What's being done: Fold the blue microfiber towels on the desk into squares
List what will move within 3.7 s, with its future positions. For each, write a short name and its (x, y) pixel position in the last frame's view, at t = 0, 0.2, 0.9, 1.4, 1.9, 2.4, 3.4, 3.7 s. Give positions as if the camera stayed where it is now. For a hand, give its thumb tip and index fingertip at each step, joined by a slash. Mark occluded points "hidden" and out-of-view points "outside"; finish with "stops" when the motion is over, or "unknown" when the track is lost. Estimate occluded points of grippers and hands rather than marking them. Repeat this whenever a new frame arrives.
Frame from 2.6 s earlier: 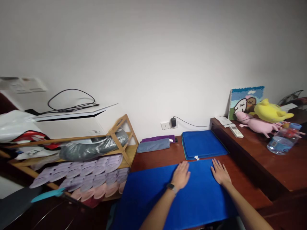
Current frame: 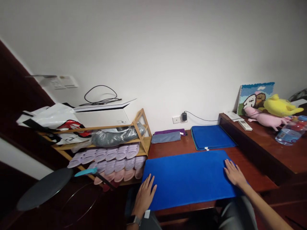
left hand: (155, 185)/(154, 175) (156, 184)/(155, 174) (156, 185)/(155, 174) (159, 164)/(159, 158) (156, 165)/(154, 158) (152, 163)/(149, 158) unknown
right hand: (223, 168)/(223, 161) (186, 174)/(185, 164) (238, 175)/(237, 167) (185, 158)/(184, 152) (223, 155)/(223, 150) (222, 155)/(222, 150) (226, 148)/(224, 149) (224, 147)/(222, 147)

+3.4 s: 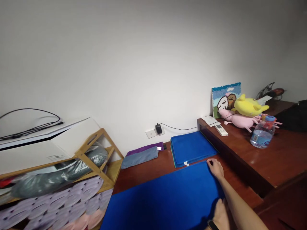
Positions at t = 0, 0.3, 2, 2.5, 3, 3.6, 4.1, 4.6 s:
blue microfiber towel: (170, 202) (167, 209) outside (123, 193) (143, 200) (148, 190) (146, 225) outside
right hand: (209, 160)/(207, 161) (206, 160)/(204, 161) (111, 192)/(110, 193) (146, 166)/(152, 160) (172, 164)/(178, 155) (180, 164)/(186, 155) (182, 177)/(188, 167) (188, 198)/(194, 190)

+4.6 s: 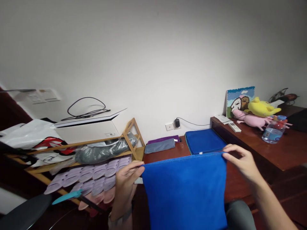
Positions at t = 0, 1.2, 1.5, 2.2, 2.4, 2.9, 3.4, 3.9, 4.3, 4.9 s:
blue microfiber towel: (186, 195) (180, 180) (180, 180) (180, 180) (180, 180) (180, 180) (180, 180) (187, 171) (179, 172) (187, 189)
left hand: (143, 167)/(141, 164) (176, 195)/(175, 182) (184, 195)/(184, 183) (182, 181)/(182, 172) (170, 189)/(170, 179) (174, 159)/(177, 158) (189, 154)/(189, 151) (168, 146)/(170, 146) (136, 166)/(136, 164) (161, 165)/(163, 164)
right hand: (223, 154)/(224, 154) (194, 189)/(193, 177) (188, 194)/(187, 181) (185, 180)/(185, 171) (188, 179)/(187, 170) unknown

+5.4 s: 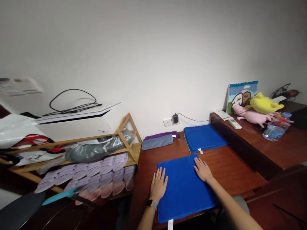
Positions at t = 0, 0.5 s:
left hand: (166, 176)/(164, 167) (171, 170)/(170, 162)

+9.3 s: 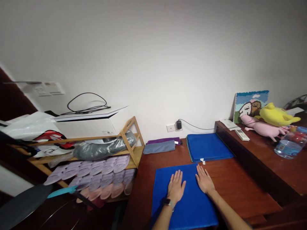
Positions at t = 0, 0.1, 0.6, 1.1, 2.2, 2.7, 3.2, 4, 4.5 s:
blue microfiber towel: (182, 194) (182, 194) (182, 194) (182, 194) (182, 194) (182, 194) (190, 220) (209, 131) (206, 145)
left hand: (184, 181)/(183, 171) (171, 184)/(169, 173) (183, 191)/(182, 178) (159, 199)/(157, 186) outside/(158, 211) outside/(156, 229) (136, 205)/(137, 201) (192, 126)/(191, 126) (195, 155)/(197, 156)
right hand: (196, 174)/(196, 166) (196, 174)/(197, 166) (199, 188)/(199, 177) (200, 192)/(200, 181) (206, 207)/(205, 193) (215, 225)/(207, 218) (249, 201)/(241, 189) (235, 121)/(233, 120) (230, 153)/(226, 151)

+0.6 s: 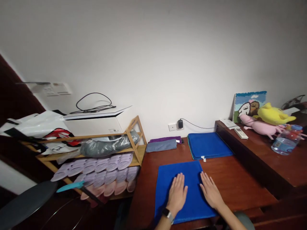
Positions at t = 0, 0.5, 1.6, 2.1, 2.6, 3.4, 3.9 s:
blue microfiber towel: (184, 190) (184, 190) (184, 190) (184, 190) (193, 208) (209, 129) (206, 143)
left hand: (185, 185)/(184, 173) (163, 193)/(160, 181) (162, 221)/(162, 203) (154, 222)/(161, 219) (146, 190)/(147, 188) (193, 124)/(192, 124) (196, 152)/(197, 153)
right hand: (200, 182)/(200, 172) (201, 186)/(201, 176) (207, 200)/(205, 187) (215, 215)/(208, 209) (246, 187)/(239, 178) (234, 119)/(232, 118) (229, 150)/(225, 149)

